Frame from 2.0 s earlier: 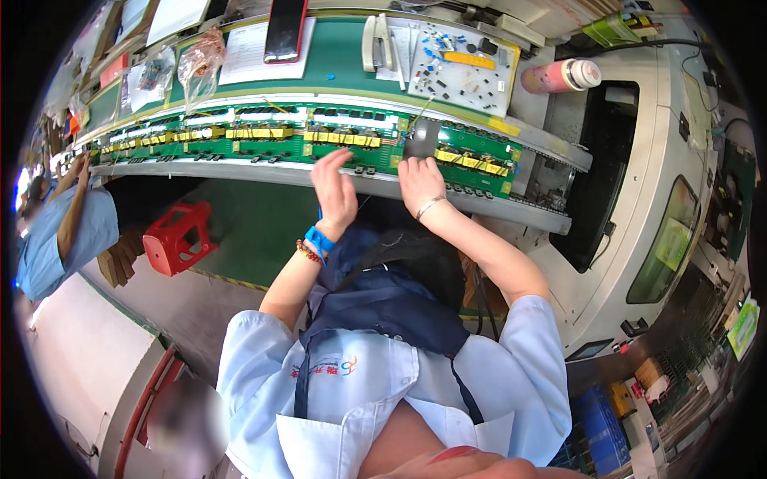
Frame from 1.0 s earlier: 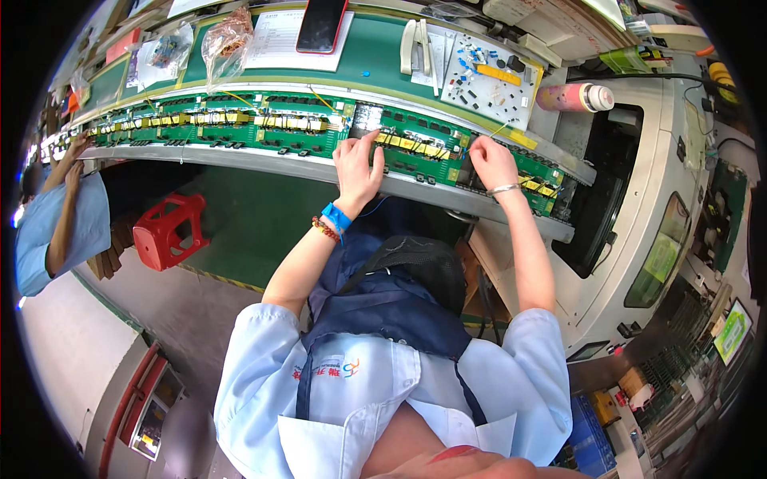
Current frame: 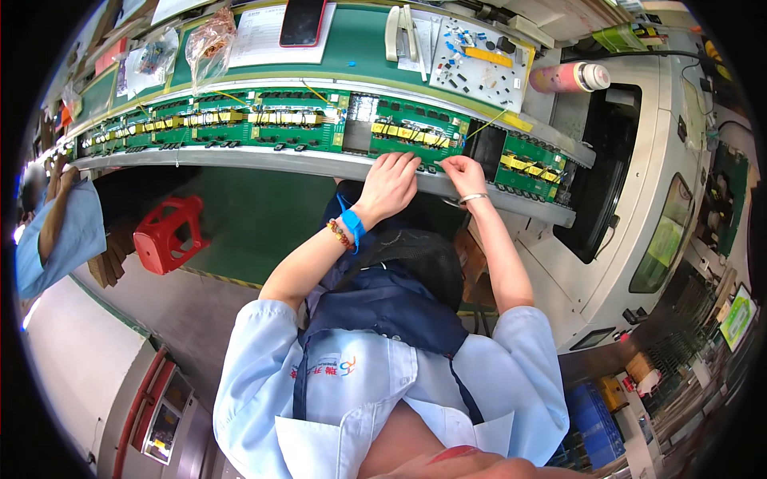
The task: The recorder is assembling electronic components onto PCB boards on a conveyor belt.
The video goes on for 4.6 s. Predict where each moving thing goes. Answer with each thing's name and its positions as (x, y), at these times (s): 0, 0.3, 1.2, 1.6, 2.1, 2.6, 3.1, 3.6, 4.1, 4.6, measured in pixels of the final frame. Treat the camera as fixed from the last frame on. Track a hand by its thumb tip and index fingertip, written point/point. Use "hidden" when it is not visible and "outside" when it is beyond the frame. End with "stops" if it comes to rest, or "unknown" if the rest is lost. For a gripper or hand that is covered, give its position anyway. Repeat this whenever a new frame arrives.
green circuit board with yellow transformers: (418, 135) (418, 133) (420, 136) (426, 136) (426, 136) (429, 136) (435, 132) stops
left hand: (411, 177)/(416, 159) (421, 182)/(427, 164) (367, 170)/(375, 155) (373, 187)/(380, 172) (387, 159)/(397, 145) (387, 122)/(395, 117) (408, 101)/(417, 99) (394, 118)/(400, 102) (419, 120)/(423, 100) (433, 118)/(436, 99)
right hand: (439, 163)/(441, 164) (432, 156)/(432, 158) (469, 136)/(467, 114) (462, 178)/(458, 171) (476, 144)/(474, 130) (464, 134)/(456, 126) (453, 117)/(442, 109) (467, 129)/(464, 112) (473, 128)/(469, 114) (464, 125)/(461, 112)

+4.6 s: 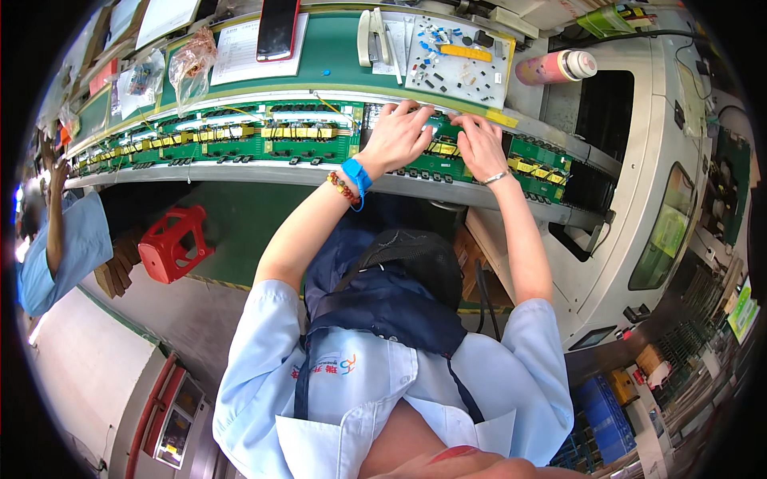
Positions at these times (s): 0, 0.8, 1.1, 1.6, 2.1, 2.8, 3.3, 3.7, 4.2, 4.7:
green circuit board with yellow transformers: (538, 170) (539, 171) (543, 173) (561, 179) (591, 189) (602, 195) hidden hidden hidden hidden
green circuit board with yellow transformers: (439, 146) (437, 145) (440, 146) (476, 153) (488, 155) stops
green circuit board with yellow transformers: (312, 132) (312, 132) (312, 132) (312, 132) (312, 132) (312, 132) (294, 135) (292, 137) (312, 132) (322, 131)
left hand: (430, 130)/(432, 110) (385, 146)/(382, 132) (390, 153)/(385, 142) (435, 161)/(431, 152) (448, 151)/(454, 132) (420, 158)/(428, 135) (339, 180)/(345, 164) (322, 176)/(325, 161) (349, 178)/(354, 161) (345, 168)/(349, 151)
right hand: (461, 135)/(457, 122) (491, 162)/(502, 153) (494, 162)/(505, 157) (525, 167)/(531, 164) (561, 175)/(566, 176) (486, 135)/(484, 116) (438, 112)/(440, 99) (415, 108)/(418, 105) (372, 150)/(364, 149) (384, 147)/(382, 149)

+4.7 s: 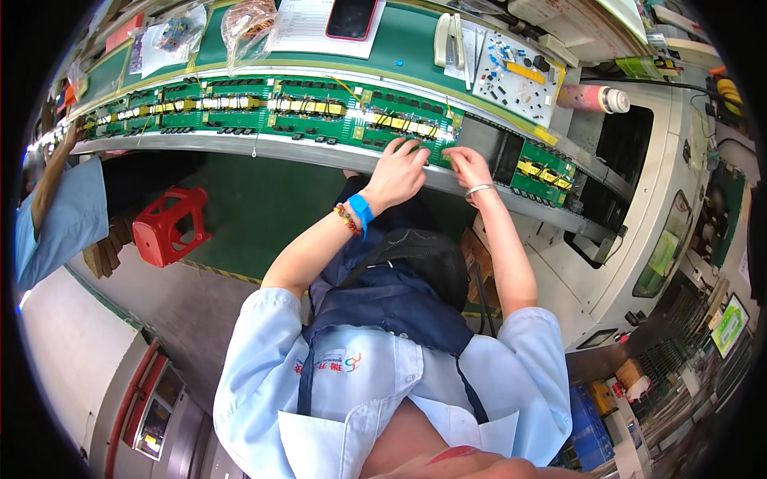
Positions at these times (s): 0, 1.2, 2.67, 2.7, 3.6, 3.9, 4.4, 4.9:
green circuit board with yellow transformers: (410, 127) (447, 136) (478, 137) stops
left hand: (416, 167)/(423, 151) (421, 194)/(430, 178) (418, 198)/(430, 181) (422, 198)/(434, 182) (426, 107)/(433, 109) (441, 106)/(445, 106) (424, 116)/(428, 100) (444, 118)/(448, 100)
right hand: (449, 152)/(444, 153) (486, 143)/(498, 130) (462, 200)/(462, 191) (462, 200)/(462, 192) (475, 122)/(460, 124) (476, 120)/(465, 118) (490, 135)/(488, 121) (491, 133)/(488, 120)

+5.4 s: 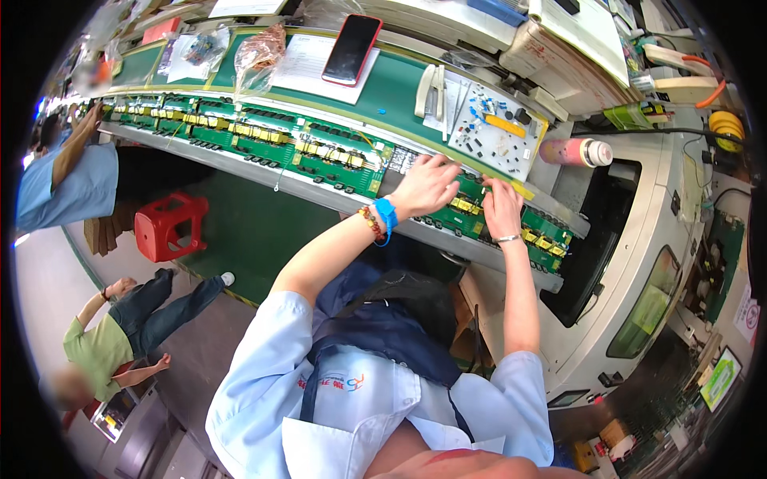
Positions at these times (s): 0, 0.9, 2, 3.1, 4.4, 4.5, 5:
green circuit board with yellow transformers: (543, 242) (543, 241) (544, 242) (536, 238) (538, 238) (536, 236) (560, 245)
green circuit board with yellow transformers: (342, 157) (342, 157) (342, 157) (339, 156) (390, 174) stops
left hand: (455, 185)/(458, 171) (414, 197)/(408, 185) (404, 208)/(408, 195) (324, 195)/(332, 185) (397, 202)/(402, 197) (400, 197)/(402, 190) (419, 189)/(417, 173)
right hand: (487, 196)/(485, 184) (505, 223)/(508, 219) (518, 223)/(521, 220) (445, 154)/(447, 151) (503, 199)/(501, 205) (499, 196)/(500, 203) (524, 209)/(531, 219)

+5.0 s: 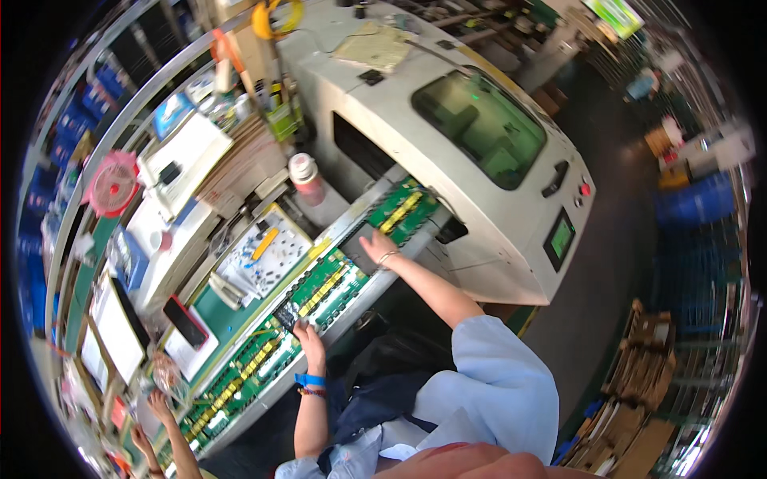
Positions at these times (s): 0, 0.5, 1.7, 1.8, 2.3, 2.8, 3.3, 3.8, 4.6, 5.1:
green circuit board with yellow transformers: (401, 212) (429, 191) hidden hidden hidden hidden hidden hidden hidden hidden
green circuit board with yellow transformers: (324, 289) (344, 277) (396, 221) stops
green circuit board with yellow transformers: (256, 359) (256, 359) (252, 363) (253, 363) (259, 355) (278, 338) (281, 333) (271, 342) (282, 330) (282, 330)
left hand: (307, 324)/(297, 318) (326, 314)/(314, 309) (300, 362)/(290, 353) (302, 358)/(291, 348) (292, 377)/(282, 368) (299, 359)/(288, 348) (299, 369)/(290, 359) (265, 338)/(264, 331) (264, 334)/(259, 323) (272, 330)/(265, 319)
right hand: (358, 238)/(374, 230) (401, 205)/(414, 200) (300, 334)/(299, 338) (301, 332)/(301, 336) (319, 314)/(324, 304) (336, 301)/(344, 296) (332, 295)/(326, 293) (315, 294)/(304, 290) (305, 295)/(296, 289) (306, 292)/(295, 285)

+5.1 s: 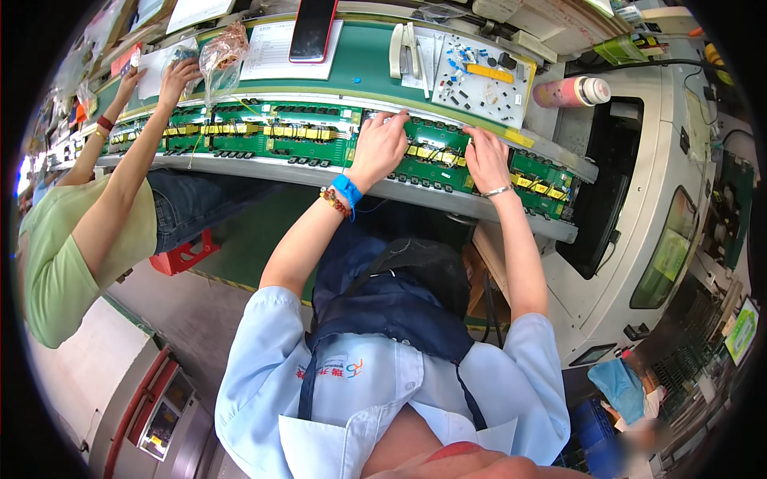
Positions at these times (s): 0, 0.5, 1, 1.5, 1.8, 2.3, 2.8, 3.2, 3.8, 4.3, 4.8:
green circuit board with yellow transformers: (435, 154) (435, 154) (435, 154) (435, 154) (435, 154) (435, 154) (435, 154) (435, 154) (435, 154) (435, 154) (473, 171)
left hand: (403, 133)/(408, 118) (426, 139)/(431, 124) (395, 140)/(386, 128) (412, 146)/(394, 133) (414, 148)/(398, 136) (446, 200)/(453, 188) (455, 197)/(457, 188) (455, 200)/(459, 190) (409, 213)/(416, 199) (428, 218)/(435, 206) (432, 164)/(441, 143)
right hand: (468, 148)/(466, 131) (454, 140)/(451, 129) (466, 170)/(464, 161) (420, 190)/(424, 176) (417, 191)/(424, 174) (468, 206)/(473, 192) (463, 197)/(471, 195) (464, 194)/(470, 195) (488, 217)/(488, 211) (469, 219)/(467, 212) (515, 180)/(513, 172)

